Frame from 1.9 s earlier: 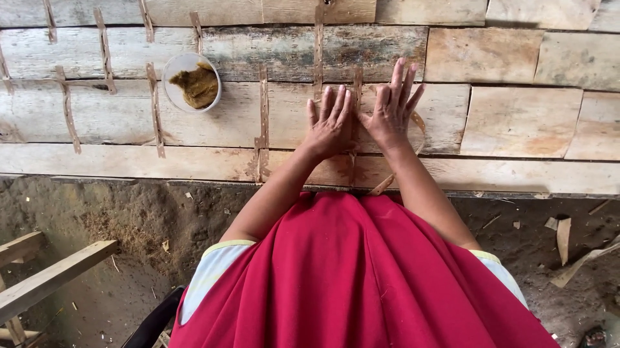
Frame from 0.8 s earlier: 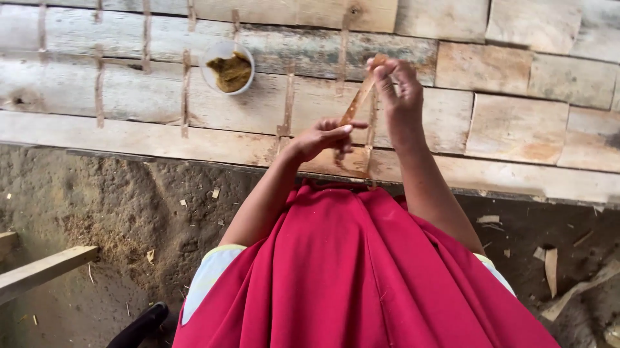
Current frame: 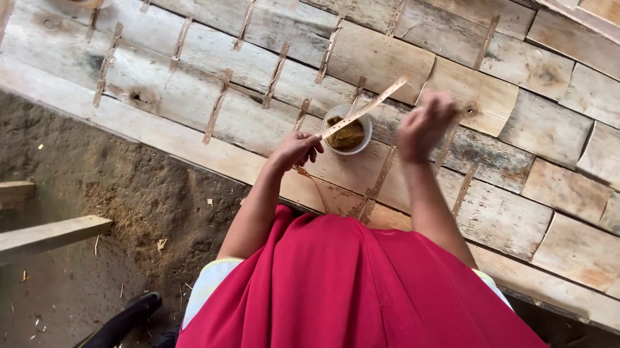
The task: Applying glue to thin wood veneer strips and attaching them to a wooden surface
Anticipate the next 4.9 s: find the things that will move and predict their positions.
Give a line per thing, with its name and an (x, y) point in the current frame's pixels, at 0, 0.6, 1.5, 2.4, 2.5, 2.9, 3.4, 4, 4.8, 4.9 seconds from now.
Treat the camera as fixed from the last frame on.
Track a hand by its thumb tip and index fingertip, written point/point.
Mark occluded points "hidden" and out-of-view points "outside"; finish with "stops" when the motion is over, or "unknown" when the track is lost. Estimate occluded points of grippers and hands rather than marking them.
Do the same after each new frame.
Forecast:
perforated brown veneer tape strip: (363, 110) (318, 156) (441, 101) (427, 98) (425, 99) (423, 102) (423, 102) (422, 111) stops
left hand: (318, 137)/(320, 151) (307, 107)/(312, 127) (415, 142)/(430, 129) (447, 54)/(447, 48) (443, 56)/(440, 52) (440, 62)/(434, 59) (436, 47)/(446, 43) (436, 85)/(446, 67) (433, 95)/(439, 82) (432, 97)/(437, 83)
right hand: (428, 100)/(439, 87) (330, 157)/(330, 133) (443, 116)/(437, 116) (427, 107)/(423, 108) (424, 107)/(419, 109) (421, 111)/(417, 113) (421, 112)/(416, 117) (421, 114)/(415, 119) (417, 109)/(413, 120) (417, 107)/(413, 118)

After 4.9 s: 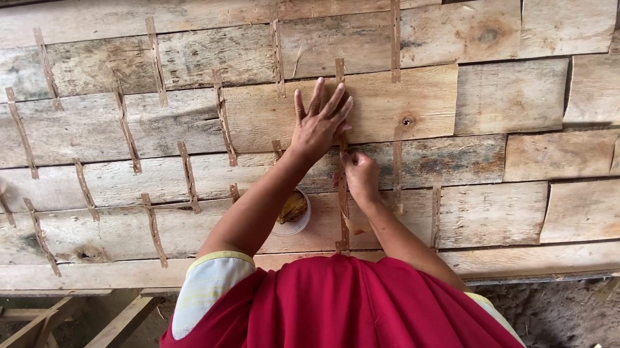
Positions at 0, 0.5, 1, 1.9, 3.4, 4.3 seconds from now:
perforated brown veneer tape strip: (344, 155) (344, 170) (358, 213) (404, 86) (441, 75) (409, 101)
left hand: (350, 127)/(350, 101) (348, 145)/(353, 105) (342, 152)/(354, 103) (348, 157)/(340, 96) (348, 153)/(341, 94) (316, 138)/(334, 93)
right hand: (334, 154)/(336, 167) (342, 153)/(342, 165) (342, 156)/(341, 163) (342, 91)/(365, 85) (365, 96)/(361, 93) (326, 176)/(348, 159)

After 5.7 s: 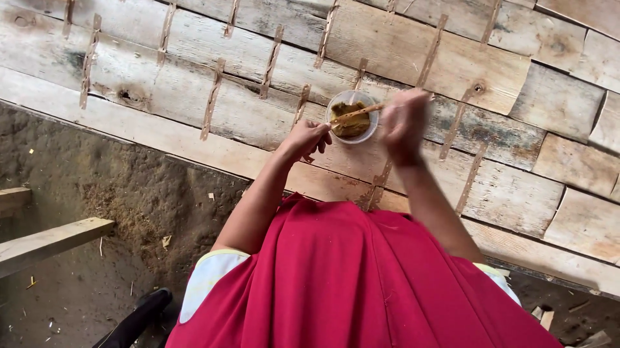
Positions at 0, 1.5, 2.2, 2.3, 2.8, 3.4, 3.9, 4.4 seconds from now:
perforated brown veneer tape strip: (358, 113) (458, 136) (527, 137) (545, 117) outside outside (567, 61) (550, 64)
left hand: (328, 126)/(328, 141) (442, 124)/(451, 126) (562, 97)/(561, 94) (574, 83)/(573, 78) (510, 7)/outside outside outside (515, 1)/outside
right hand: (391, 101)/(392, 96) (459, 145)/(470, 126) (603, 71)/(597, 70) (611, 56)/(609, 57) (549, 1)/(547, 7) outside outside/(513, 4) (512, 8)/(515, 4)

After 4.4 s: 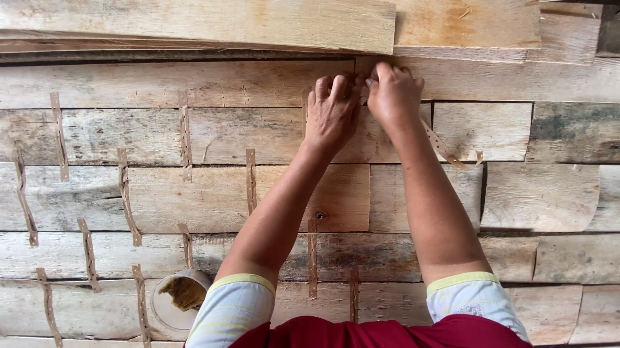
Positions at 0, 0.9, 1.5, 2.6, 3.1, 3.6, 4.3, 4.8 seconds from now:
perforated brown veneer tape strip: (441, 147) (404, 121) (355, 116) (339, 94) (276, 139) (272, 157) (314, 230) (181, 318)
left hand: (360, 100)/(361, 76) (352, 112)/(367, 74) (341, 125)/(342, 109) (321, 105)/(321, 90) (337, 107)/(340, 98) (337, 122)/(343, 92) (286, 212)/(266, 160) (153, 313)/(103, 305)
right hand: (377, 85)/(378, 81) (407, 97)/(408, 89) (372, 100)/(379, 99) (349, 78)/(384, 80) (344, 88)/(379, 80) (356, 71)/(380, 75) (324, 232)/(321, 217) (226, 333)/(231, 309)

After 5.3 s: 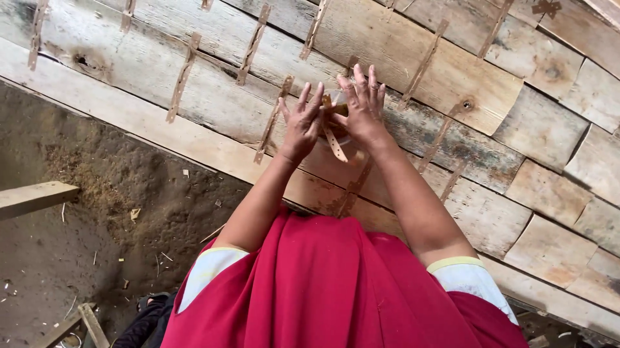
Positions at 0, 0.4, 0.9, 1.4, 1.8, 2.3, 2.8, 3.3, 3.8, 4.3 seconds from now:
perforated brown veneer tape strip: (332, 138) (333, 137) (334, 87) (427, 81) (487, 114) (544, 51) (516, 41) (516, 39) (499, 47) (503, 46)
left hand: (325, 110)/(323, 85) (329, 114)/(326, 87) (342, 81)/(326, 47) (434, 71)/(428, 16) (453, 87)/(516, 58) (481, 12)/outside (510, 7)/outside (504, 16)/(536, 2) (480, 46)/(521, 12) (512, 22)/(528, 7)
right hand: (334, 115)/(340, 77) (332, 118)/(338, 66) (320, 129)/(340, 69) (438, 100)/(436, 73) (487, 115)/(481, 124) (554, 36)/(546, 42) (533, 17)/(523, 25) (527, 20)/(517, 26) (521, 25)/(513, 29) (514, 30)/(512, 32)

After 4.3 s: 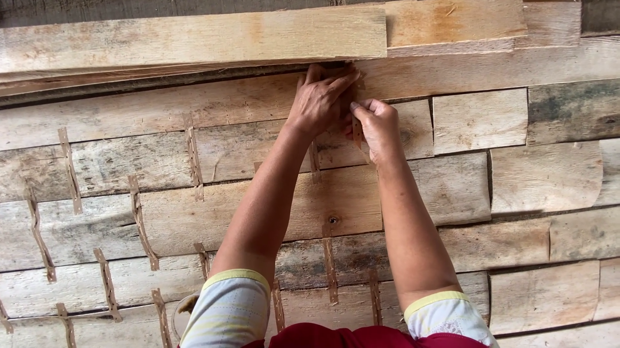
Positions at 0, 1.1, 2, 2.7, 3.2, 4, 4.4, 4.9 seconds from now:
perforated brown veneer tape strip: (356, 126) (356, 119) hidden hidden (406, 136) (427, 234) (438, 232) (446, 166)
left hand: (349, 97)/(355, 73) (360, 112)/(357, 70) (332, 105)/(343, 84) (342, 99)/(350, 75) (350, 96)/(363, 84) (431, 225)/(421, 196) (436, 214)/(432, 207) (447, 145)/(445, 139)
right hand: (354, 108)/(354, 108) (359, 125)/(360, 133) (358, 68)/(395, 65) (356, 107)/(385, 91) (391, 127)/(400, 128) (424, 244)/(429, 228) (445, 246)/(441, 244) (450, 187)/(449, 183)

